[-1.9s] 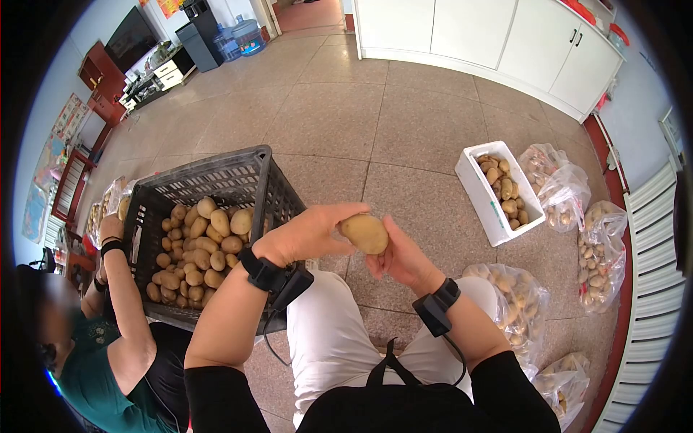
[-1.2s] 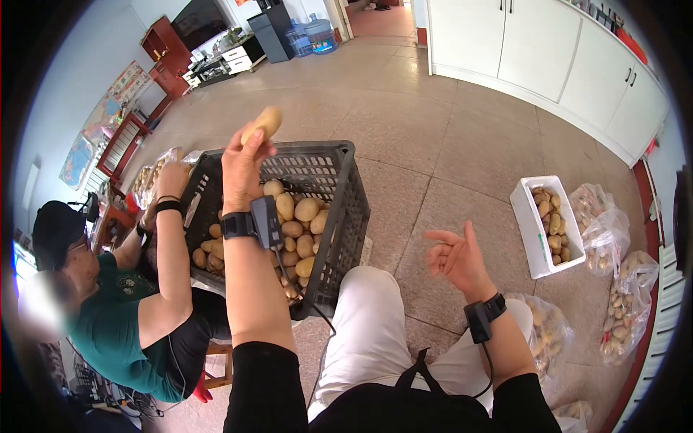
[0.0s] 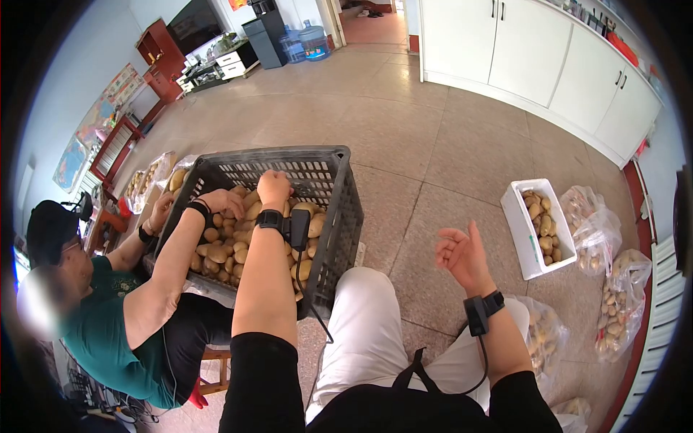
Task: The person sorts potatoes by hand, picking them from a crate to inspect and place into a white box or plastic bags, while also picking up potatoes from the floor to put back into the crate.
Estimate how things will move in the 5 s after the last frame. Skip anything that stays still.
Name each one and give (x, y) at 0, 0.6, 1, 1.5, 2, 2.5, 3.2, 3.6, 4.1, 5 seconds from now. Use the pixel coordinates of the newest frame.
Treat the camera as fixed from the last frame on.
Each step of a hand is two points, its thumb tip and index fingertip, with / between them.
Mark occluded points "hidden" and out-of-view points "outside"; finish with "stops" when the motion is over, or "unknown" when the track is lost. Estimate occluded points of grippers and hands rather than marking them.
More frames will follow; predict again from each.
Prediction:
large oval potato: hidden hidden hidden hidden hidden (491, 397) (512, 237) (440, 211) (443, 215) (325, 144)
left hand: (282, 171)/(284, 179) (261, 153)/(263, 159) (322, 126)/(318, 145) (377, 188)/(369, 194) (337, 167)/(338, 170) (370, 172)/(366, 171) (456, 229)/(449, 241) (434, 196)/(435, 205) (438, 223)/(435, 199) (322, 124)/(328, 125)
right hand: (474, 222)/(442, 234) (530, 217)/(500, 214) (552, 340)/(533, 337) (486, 405)/(485, 406) (506, 404)/(516, 411) (499, 393)/(492, 394) (510, 247)/(517, 224) (435, 225)/(455, 193) (447, 231)/(448, 207) (443, 241)/(455, 208)

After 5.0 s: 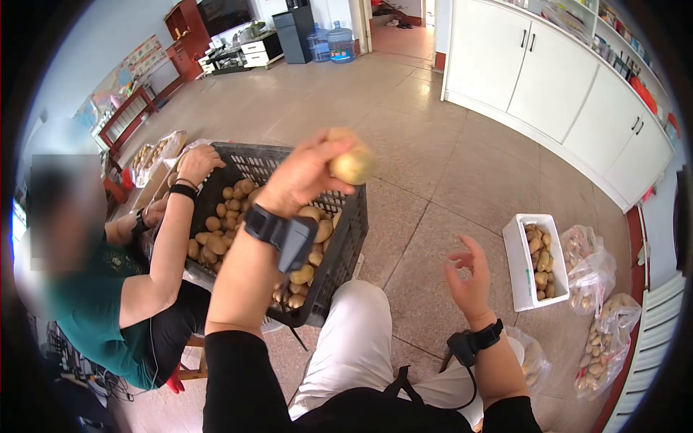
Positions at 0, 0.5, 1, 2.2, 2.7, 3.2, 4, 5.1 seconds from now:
left hand: (350, 137)/(354, 138) (315, 261)/(313, 250) (308, 285)/(314, 275) (312, 227)/(313, 214) (312, 192)/(316, 181) (410, 264)/(412, 244) (416, 230)/(419, 221) (410, 227)/(411, 219)
right hand: (447, 268)/(464, 238) (445, 269)/(453, 246) (449, 270)/(453, 249) (553, 275)/(554, 270) (465, 425)/(463, 425) (460, 421)/(458, 420) (474, 376)/(479, 374) (466, 366)/(472, 365)

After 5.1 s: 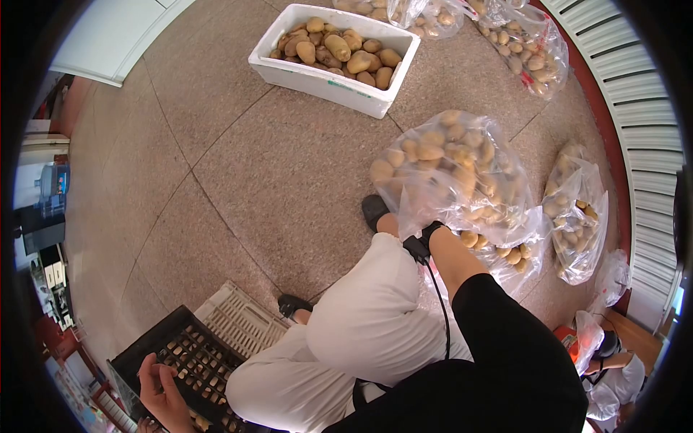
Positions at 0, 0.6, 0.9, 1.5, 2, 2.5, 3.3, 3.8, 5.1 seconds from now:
large plump potato: hidden hidden hidden hidden (463, 235) (163, 392) (154, 395) outside hidden
small oblong potato: hidden hidden hidden hidden hidden (226, 410) (217, 390) (192, 366) (166, 356)
left hand: (160, 368)/(152, 355) (160, 369)/(152, 356) (160, 368)/(152, 355) (163, 371)/(154, 358) (170, 386)/(157, 375) (157, 417)/(159, 389) (175, 409)/(142, 381) outside/(100, 426) (154, 382)/(155, 380)
right hand: (412, 212)/(416, 204) (441, 211)/(437, 213) (425, 231)/(431, 230) (432, 220)/(435, 215) (458, 248)/(466, 220) (191, 414)/(140, 364) (186, 393)/(169, 361) (159, 352)/(165, 353) (156, 346)/(172, 359)

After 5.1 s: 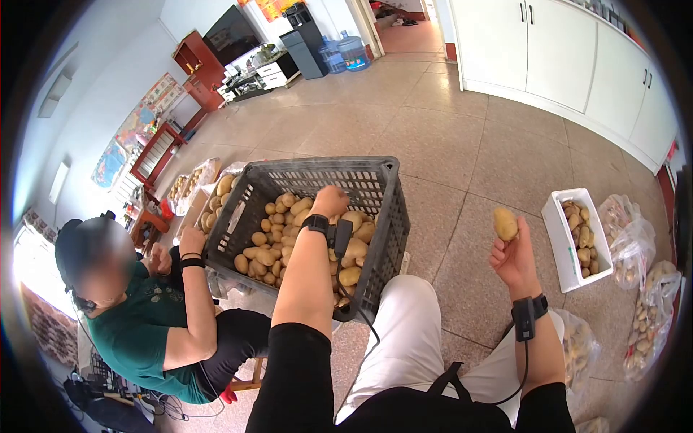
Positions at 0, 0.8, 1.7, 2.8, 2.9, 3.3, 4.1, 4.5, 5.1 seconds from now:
small oblong potato: (505, 224) (464, 223) (343, 165) hidden hidden hidden hidden hidden hidden
left hand: (348, 203)/(343, 203) (470, 231)/(468, 226) (346, 157)/(342, 160) (304, 210)/(304, 211) (300, 213)/(300, 215) (299, 210)/(299, 213) (292, 189)/(299, 190) (299, 181)/(305, 182) (433, 167)/(440, 164)
right hand: (520, 219)/(502, 228) (462, 243)/(475, 209) (476, 243)/(486, 217) (476, 243)/(481, 226) (476, 243)/(481, 226) (477, 244)/(481, 227) (518, 222)/(518, 211) (584, 325)/(582, 324) (524, 390)/(521, 391)

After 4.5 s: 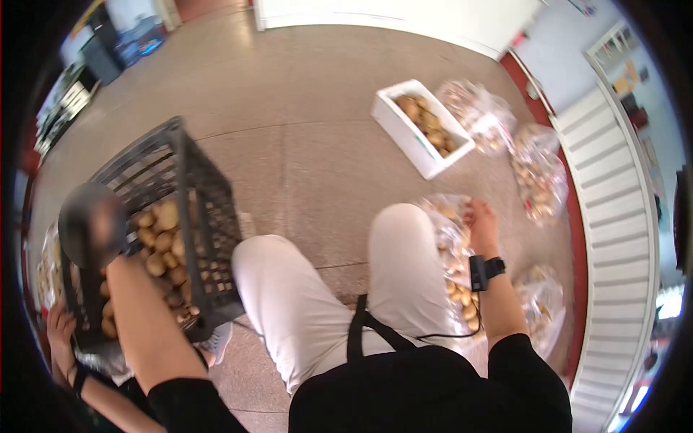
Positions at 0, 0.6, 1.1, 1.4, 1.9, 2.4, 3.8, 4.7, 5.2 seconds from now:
large yellow potato: hidden hidden hidden hidden hidden hidden (489, 211) (287, 153) (280, 152)
small brown potato: hidden hidden hidden hidden hidden hidden (487, 230) (308, 195) (321, 192)
left hand: (109, 201)/(115, 199) (193, 88)/(211, 85) (277, 151)/(278, 152) (255, 150)/(257, 152) (265, 156)/(263, 151) (265, 158)/(262, 154) (280, 153)/(273, 141) (304, 171)/(288, 127) (292, 166)/(291, 138)
right hand: (475, 200)/(471, 201) (444, 281)/(442, 284) (428, 254)/(430, 253) (425, 253)/(427, 248) (422, 250)/(424, 248) (420, 251)/(422, 249) (497, 213)/(480, 214) (288, 173)/(278, 145) (307, 154)/(280, 155)

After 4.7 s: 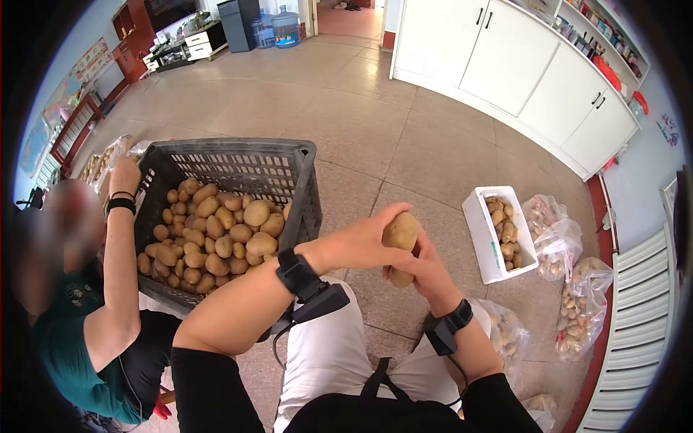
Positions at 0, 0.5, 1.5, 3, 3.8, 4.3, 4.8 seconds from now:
large yellow potato: (400, 234) (396, 231) (383, 208) (217, 170) (209, 184) hidden hidden
small brown potato: (402, 275) (412, 277) (423, 225) (227, 183) (221, 187) hidden hidden
left hand: (409, 257)/(407, 210) (404, 251)/(408, 222) (395, 227)/(388, 206) (216, 154)/(219, 161) (200, 174)/(206, 178) (204, 184)/(209, 185) (190, 174)/(200, 176)
right hand: (397, 254)/(393, 221) (417, 245)/(392, 231) (411, 237)/(429, 212) (413, 239)/(424, 219) (412, 239)/(422, 219) (412, 240)/(421, 221) (412, 240)/(418, 223)

